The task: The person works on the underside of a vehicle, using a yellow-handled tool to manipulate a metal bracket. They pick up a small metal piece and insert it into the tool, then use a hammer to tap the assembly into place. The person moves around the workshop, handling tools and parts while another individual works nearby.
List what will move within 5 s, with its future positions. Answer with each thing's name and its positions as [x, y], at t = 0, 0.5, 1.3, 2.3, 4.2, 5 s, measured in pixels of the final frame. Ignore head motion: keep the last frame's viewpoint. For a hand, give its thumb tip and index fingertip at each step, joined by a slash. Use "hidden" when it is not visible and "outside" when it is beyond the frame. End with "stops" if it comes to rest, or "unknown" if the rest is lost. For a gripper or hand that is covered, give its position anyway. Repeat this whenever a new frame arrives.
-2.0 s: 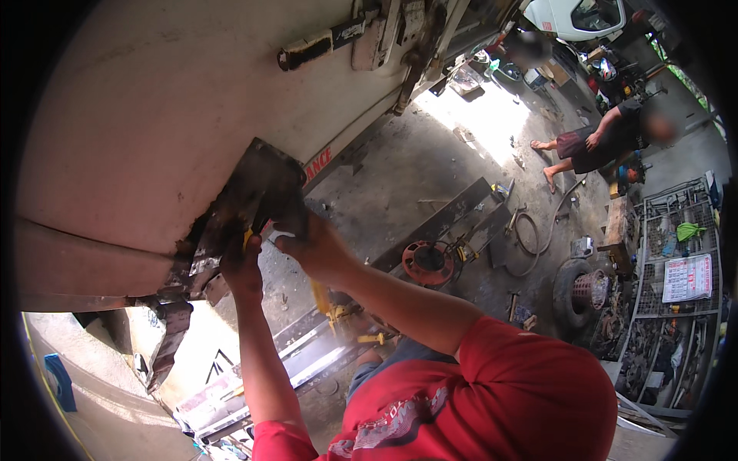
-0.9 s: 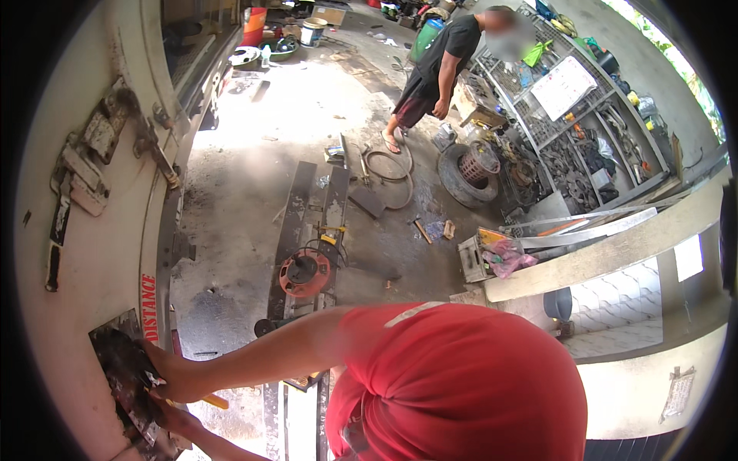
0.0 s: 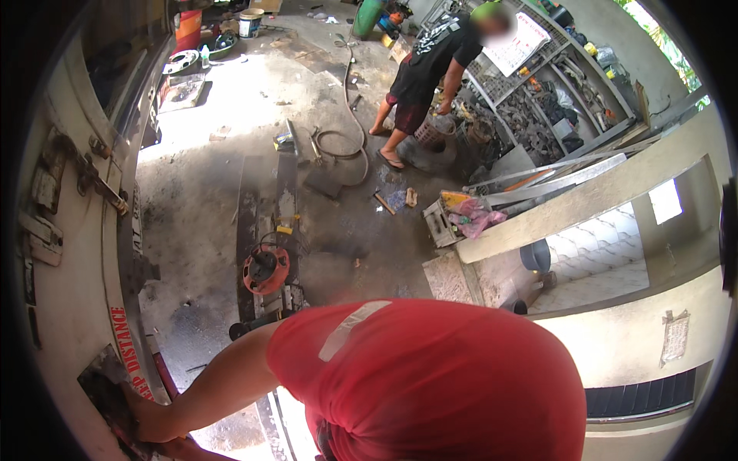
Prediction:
yellow-handled hand riveter: [143, 424] [160, 415] [148, 401] [224, 331] [265, 416] outside
left hand: [143, 407]/[145, 409] [148, 416]/[150, 417] [139, 418]/[138, 409] [149, 403]/[145, 400] [304, 427]/[282, 404] [455, 449]/[441, 456]
right hand: [152, 432]/[126, 380] [151, 427]/[124, 368] [123, 400]/[106, 364] [219, 342]/[198, 322] [285, 427]/[282, 427] outside

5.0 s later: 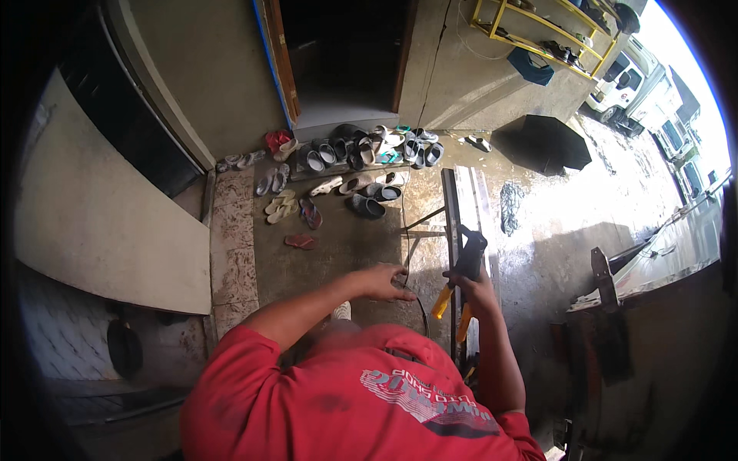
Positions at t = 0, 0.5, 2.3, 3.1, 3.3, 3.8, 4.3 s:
yellow-handled hand riveter: [465, 277] hidden [297, 123] [308, 157] [311, 167] [320, 191] [394, 202]
left hand: [413, 300]/[403, 272] [260, 297]/[253, 292] [245, 10]/[237, 6] [250, 13]/[246, 10] [249, 13]/[245, 9] [247, 14]/[242, 12] [263, 142]/[261, 144]
right hand: [452, 277]/[456, 267] [435, 345]/[442, 350] [290, 120]/[301, 127] [303, 136]/[316, 143] [300, 131]/[315, 137] [312, 186]/[319, 197] [386, 195]/[389, 200]

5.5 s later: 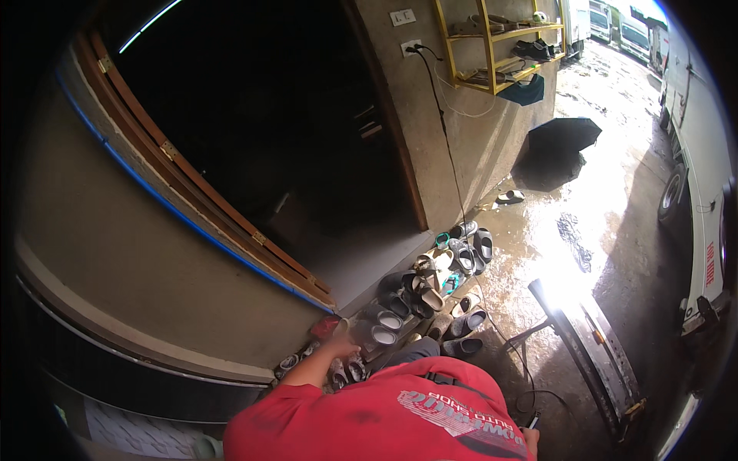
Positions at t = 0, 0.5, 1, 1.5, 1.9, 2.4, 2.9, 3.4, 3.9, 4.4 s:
yellow-handled hand riveter: [530, 429] outside outside outside outside outside outside hidden hidden hidden
left hand: [361, 350]/[353, 347] [415, 318]/[411, 314] [501, 307]/[497, 303] [572, 312]/[568, 308] [600, 383]/[601, 380] unknown
right hand: [518, 426]/[522, 433] outside [507, 455]/outside outside outside outside outside unknown

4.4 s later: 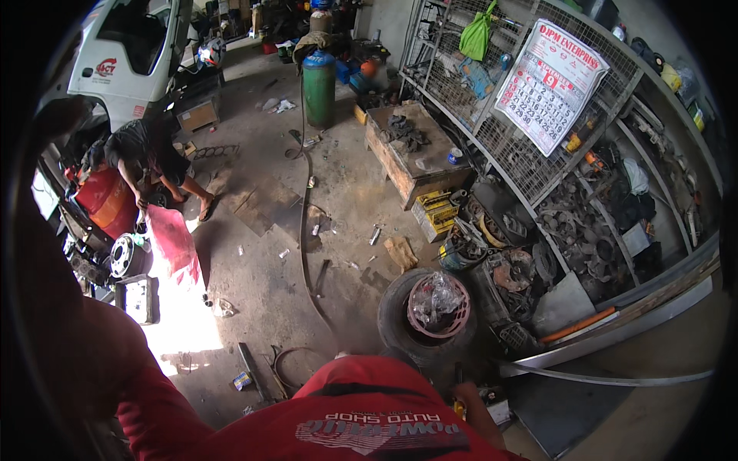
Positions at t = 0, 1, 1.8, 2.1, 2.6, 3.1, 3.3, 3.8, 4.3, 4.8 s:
yellow-handled hand riveter: [460, 393] [385, 179] [330, 102] [326, 90] [317, 55] [313, 36] [311, 30] [310, 23] stops
left hand: [215, 308]/[135, 123] [259, 303]/[257, 312] [224, 140]/[220, 141] [237, 165]/[234, 168] [230, 129]/[228, 133] [231, 115]/[228, 119] [231, 124]/[229, 126] [240, 122]/[236, 126] stops
right hand: [447, 389]/[455, 390] [375, 178]/[381, 180] [323, 100]/[331, 102] [319, 89]/[326, 91] [313, 54]/[319, 55] [310, 36]/[314, 36] [308, 28]/[313, 28] [306, 22]/[312, 21] [307, 19]/[314, 17] [304, 20]/[308, 19]

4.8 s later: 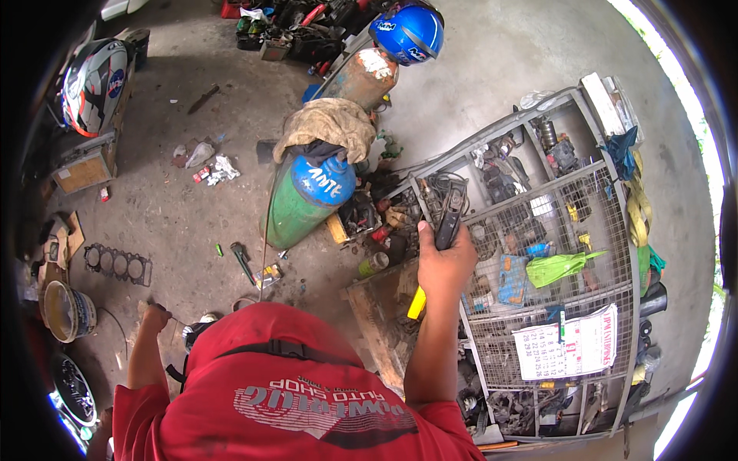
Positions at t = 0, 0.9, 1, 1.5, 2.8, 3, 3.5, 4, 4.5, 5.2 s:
yellow-handled hand riveter: [441, 244] [399, 248] [390, 250] [340, 230] [306, 223] [312, 230] [326, 256] [327, 267] [313, 288] [286, 283]
left hand: [170, 313]/[164, 317] [235, 266]/[230, 249] [278, 265]/[277, 237] [363, 266]/[354, 211] [332, 217]/[330, 176] [327, 244]/[340, 201] [334, 275]/[340, 230] [330, 277]/[325, 246] [320, 314]/[314, 272] [313, 288]/[311, 262]
right hand: [425, 224]/[439, 232] [408, 255]/[389, 223] [390, 258]/[376, 227] [341, 257]/[371, 220] [285, 273]/[338, 209] [352, 247]/[375, 218] [343, 262]/[355, 237] [340, 270]/[351, 246] [332, 291]/[337, 265] [330, 276]/[329, 257]

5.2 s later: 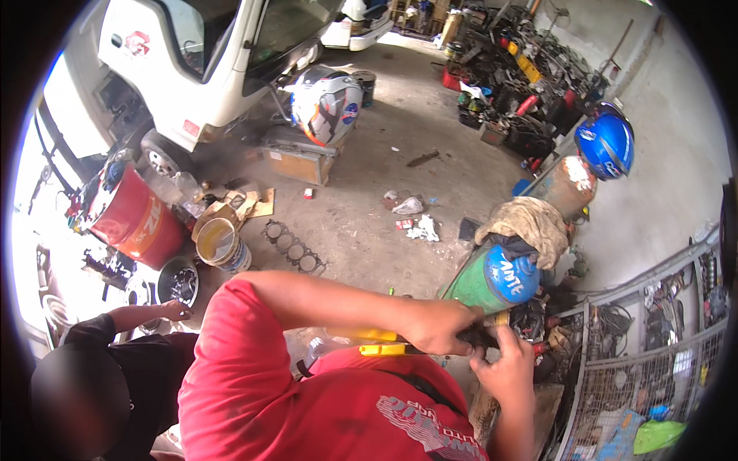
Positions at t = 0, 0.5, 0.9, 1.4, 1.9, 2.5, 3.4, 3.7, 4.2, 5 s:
yellow-handled hand riveter: [444, 338] [436, 336] [435, 338] [477, 303] [469, 305] [484, 333] [471, 343] [504, 361] [492, 360] [490, 362]
left hand: [463, 351]/[472, 332] [462, 310]/[461, 315] [473, 312]/[469, 319] [495, 262]/[499, 267] [479, 268]/[482, 268] [498, 292]/[509, 275] [489, 333]/[491, 318] [524, 335]/[517, 323] [511, 332]/[502, 317] [508, 331]/[499, 316]
right hand: [481, 349]/[489, 334] [460, 334]/[473, 323] [466, 341]/[480, 327] [504, 287]/[520, 281] [462, 310]/[492, 282] [490, 325]/[498, 292] [478, 341]/[483, 333] [497, 365]/[481, 349] [478, 358]/[468, 348] [474, 361]/[470, 355]

